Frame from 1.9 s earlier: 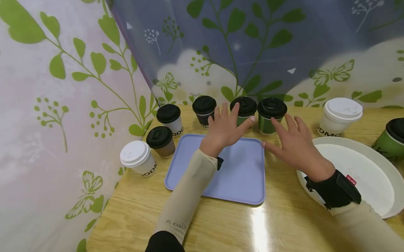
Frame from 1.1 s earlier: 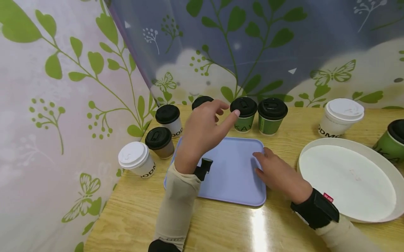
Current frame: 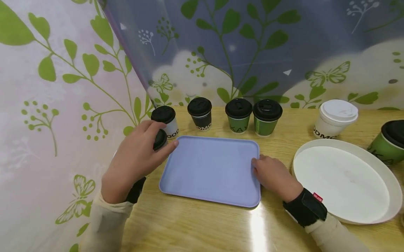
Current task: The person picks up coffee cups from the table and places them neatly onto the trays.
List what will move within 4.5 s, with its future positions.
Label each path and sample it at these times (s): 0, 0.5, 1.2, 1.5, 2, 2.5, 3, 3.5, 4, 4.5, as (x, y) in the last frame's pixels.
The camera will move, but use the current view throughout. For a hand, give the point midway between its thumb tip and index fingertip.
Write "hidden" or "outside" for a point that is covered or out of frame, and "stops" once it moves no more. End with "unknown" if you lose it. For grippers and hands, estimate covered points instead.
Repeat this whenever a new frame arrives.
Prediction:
left hand: (173, 135) (147, 146) (150, 155) (148, 155) (147, 156) (145, 153) (142, 151) (144, 150) stops

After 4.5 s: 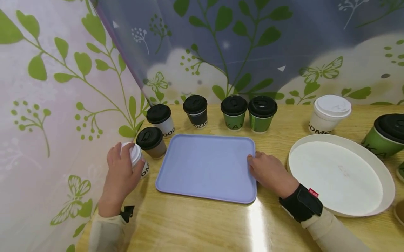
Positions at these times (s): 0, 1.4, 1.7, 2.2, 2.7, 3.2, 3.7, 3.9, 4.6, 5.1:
white paper coffee cup with white lid: (136, 159) (138, 160) (136, 161) (140, 158) (155, 158) (169, 149) (177, 137) (175, 135) (176, 137) (181, 139)
left hand: (141, 152) (140, 150) (137, 148) (144, 146) (155, 142) (170, 134) (178, 125) (177, 125) (179, 127) (184, 130)

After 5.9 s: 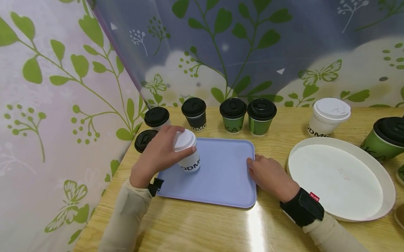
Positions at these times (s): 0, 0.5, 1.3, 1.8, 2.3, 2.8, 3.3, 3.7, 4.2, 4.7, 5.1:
white paper coffee cup with white lid: (187, 150) (187, 150) (184, 142) (183, 141) (182, 142) (185, 144) (183, 143) (183, 143) (186, 144) (184, 139) (180, 140)
left hand: (190, 139) (190, 139) (187, 132) (186, 132) (186, 134) (189, 135) (187, 135) (187, 135) (190, 136) (188, 132) (184, 133)

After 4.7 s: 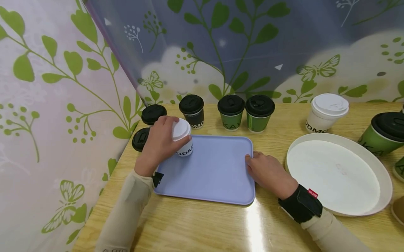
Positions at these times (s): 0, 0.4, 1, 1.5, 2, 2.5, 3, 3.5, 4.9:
white paper coffee cup with white lid: (182, 137) (178, 138) (175, 139) (175, 137) (175, 136) (175, 136) (175, 136) (172, 136) (171, 136)
left hand: (185, 129) (181, 131) (179, 132) (178, 129) (178, 129) (178, 128) (178, 129) (170, 131) (148, 145)

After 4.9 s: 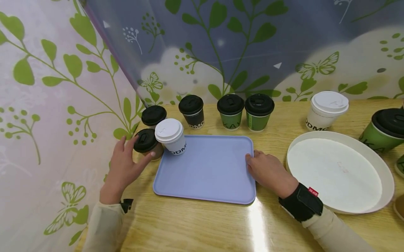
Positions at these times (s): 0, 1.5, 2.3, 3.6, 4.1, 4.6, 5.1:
brown paper coffee cup with black lid: (148, 144) (148, 144) (148, 144) (147, 145) (147, 147) (147, 150) (144, 152)

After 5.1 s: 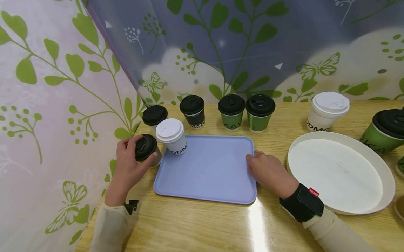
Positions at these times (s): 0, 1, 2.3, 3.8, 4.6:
brown paper coffee cup with black lid: (148, 150) (151, 155) (156, 159) (162, 162) (164, 164)
left hand: (152, 145) (155, 149) (161, 152) (167, 156) (170, 157)

